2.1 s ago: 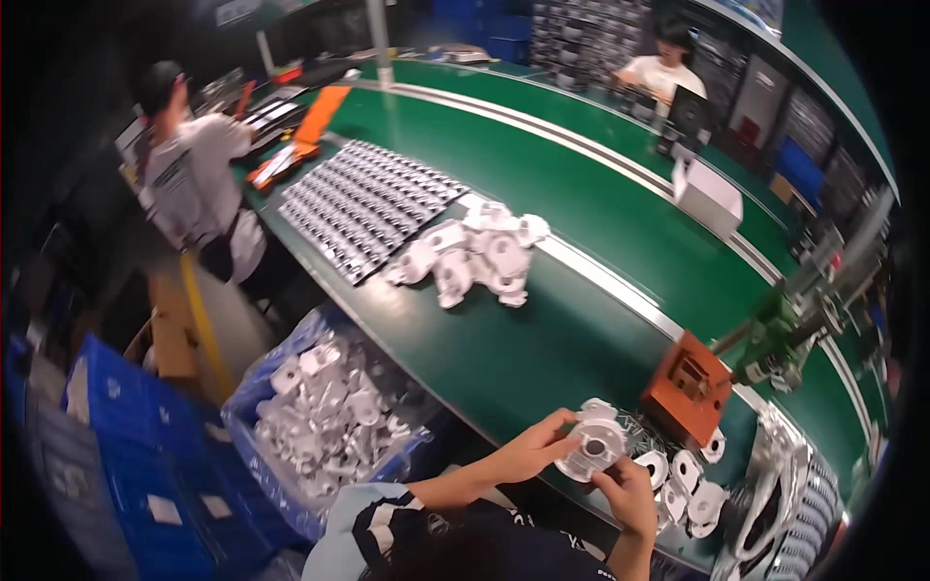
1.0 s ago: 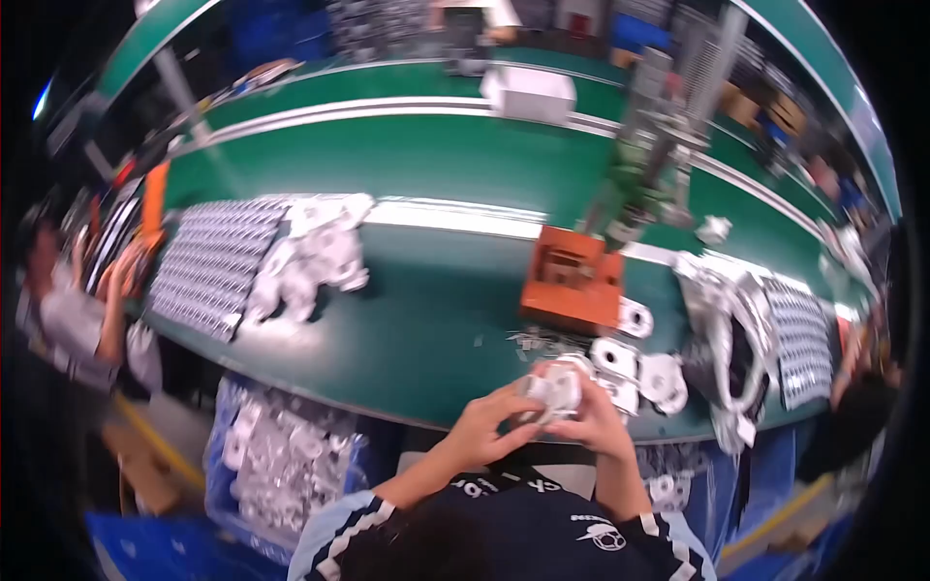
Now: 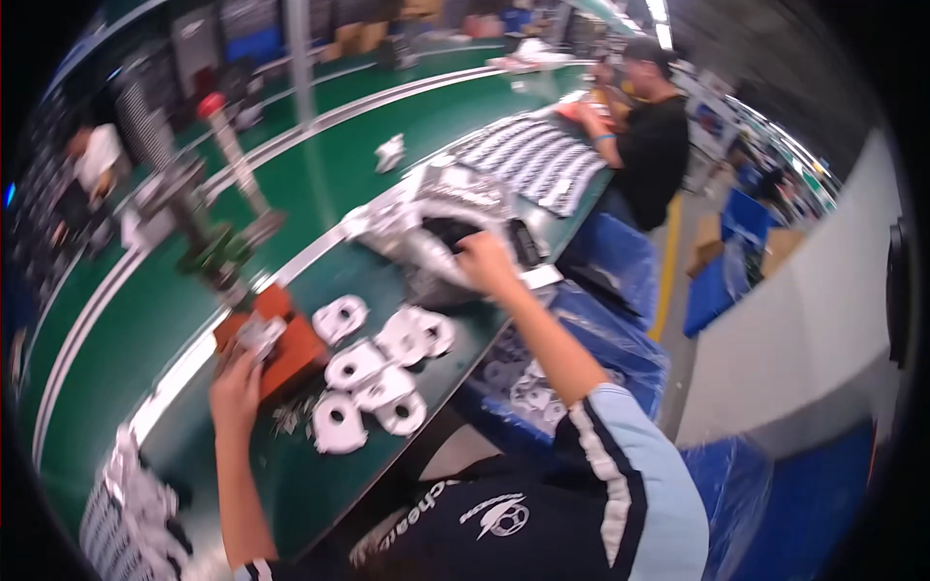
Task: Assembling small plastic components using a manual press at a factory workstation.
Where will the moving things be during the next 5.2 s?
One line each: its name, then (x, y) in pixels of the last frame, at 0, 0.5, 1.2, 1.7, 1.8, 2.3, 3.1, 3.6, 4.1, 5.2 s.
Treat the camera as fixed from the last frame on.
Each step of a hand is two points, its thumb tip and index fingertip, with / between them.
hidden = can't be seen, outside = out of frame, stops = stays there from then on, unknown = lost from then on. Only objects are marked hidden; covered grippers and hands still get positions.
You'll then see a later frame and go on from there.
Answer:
small black plastic insert: hidden hidden (401, 240) (283, 319) (286, 316) (280, 317) (270, 330) (262, 334) stops
left hand: (248, 371)/(243, 353) (249, 362)/(246, 350) (255, 370)/(252, 362) (260, 370)/(257, 358) (259, 370)/(257, 359) (263, 365)/(260, 354) (288, 387)/(265, 357) (276, 382)/(263, 351) (269, 376)/(264, 352) (267, 375)/(265, 353)
right hand: (452, 254)/(453, 245) (455, 260)/(454, 251) (409, 242)/(407, 229) (293, 316)/(292, 302) (295, 318)/(294, 305) (287, 320)/(287, 307) (279, 336)/(276, 328) (300, 419)/(291, 413) (288, 424)/(285, 421) (275, 323)/(278, 314)

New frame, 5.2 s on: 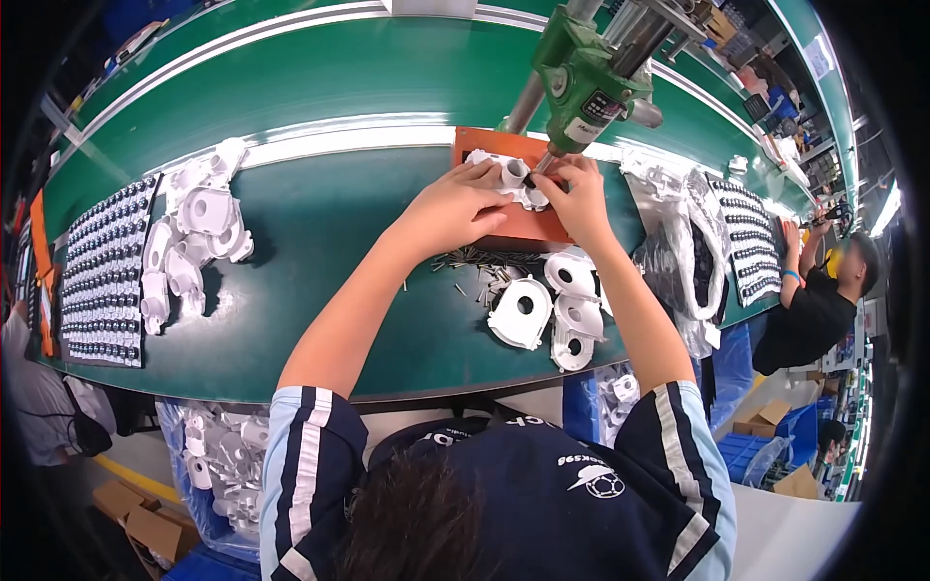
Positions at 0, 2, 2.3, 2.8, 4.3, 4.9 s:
white plastic housing assembly: (511, 177) (545, 131) (440, 66) (824, 244) stops
white plastic housing cover: (619, 291) (619, 291) (619, 291) (619, 291) (572, 275) (543, 314)
left hand: (498, 217)/(509, 195) (467, 142)/(470, 110) (419, 98)/(405, 62) (206, 286)/(179, 249) (461, 267)/(477, 283) (468, 265)/(483, 278)
right hand: (536, 180)/(541, 175) (715, 137)/(693, 116) (715, 262)/(721, 260) (686, 256)/(687, 259) (569, 280)/(586, 275) (522, 334)/(520, 256)

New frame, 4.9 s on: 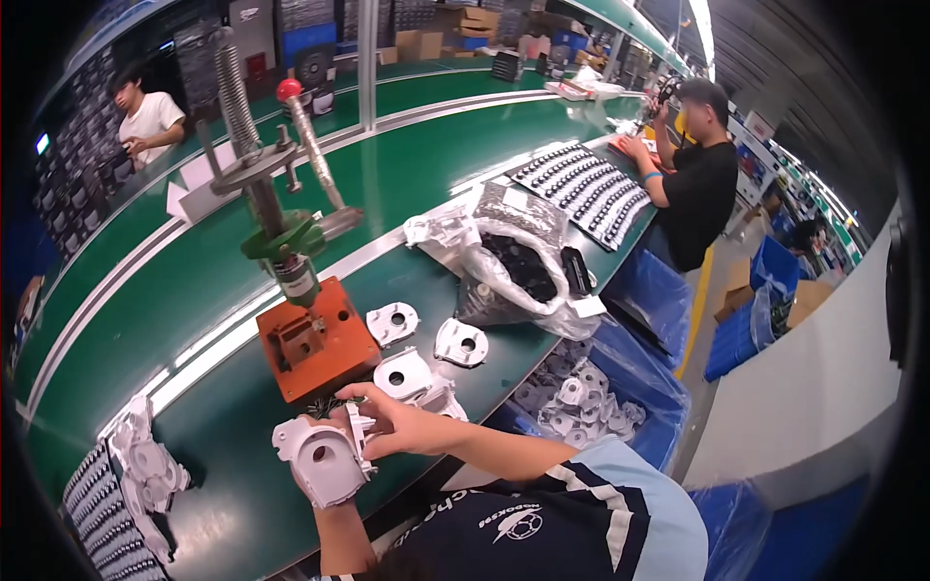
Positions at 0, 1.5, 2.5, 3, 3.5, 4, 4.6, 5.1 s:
white plastic housing half: (321, 458) (374, 398) (299, 331) stops
white plastic housing cover: (357, 433) (396, 406) (309, 334) (310, 334) (318, 335) (307, 334) stops
small black plastic insert: hidden hidden hidden hidden (437, 252) (386, 285) (323, 326) (319, 324)
left hand: (303, 424)/(320, 426) (384, 431)/(371, 423) (285, 353)/(285, 345) (306, 355)/(293, 347) (331, 376)/(297, 342) (342, 373)/(311, 337) (339, 376)/(309, 344) (341, 376)/(309, 345)
right hand: (362, 452)/(338, 392) (396, 422)/(384, 356) (495, 279)/(493, 273) (494, 271)/(495, 267) (443, 266)/(437, 248) (330, 325)/(329, 321) (334, 331)/(326, 324) (334, 337)/(324, 322)

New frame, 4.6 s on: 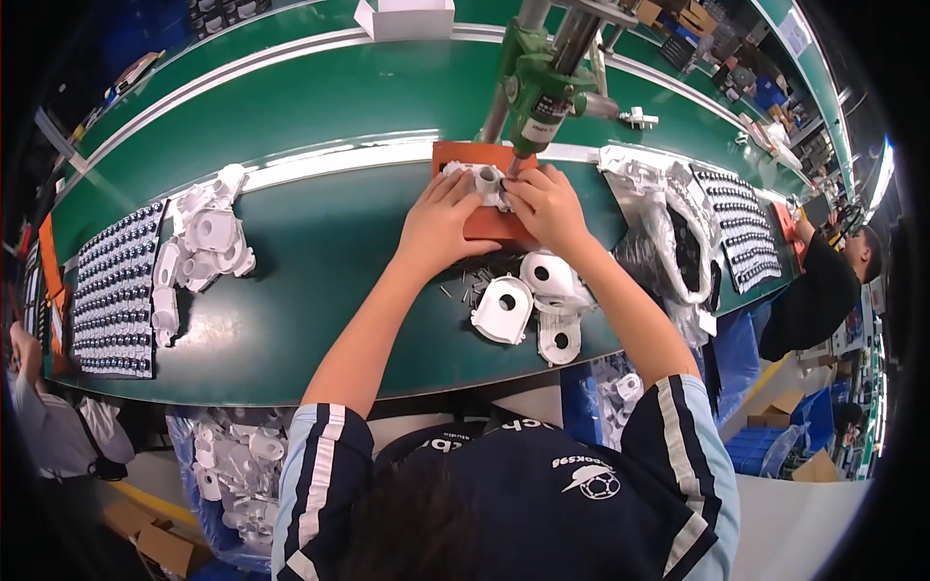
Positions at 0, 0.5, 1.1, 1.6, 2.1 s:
left hand: (488, 241)/(478, 194) (490, 242)/(478, 195) (480, 204)/(478, 194) stops
right hand: (512, 196)/(508, 185) (509, 202)/(507, 182) (506, 206)/(512, 195) (460, 272)/(460, 269) (497, 250)/(500, 243)

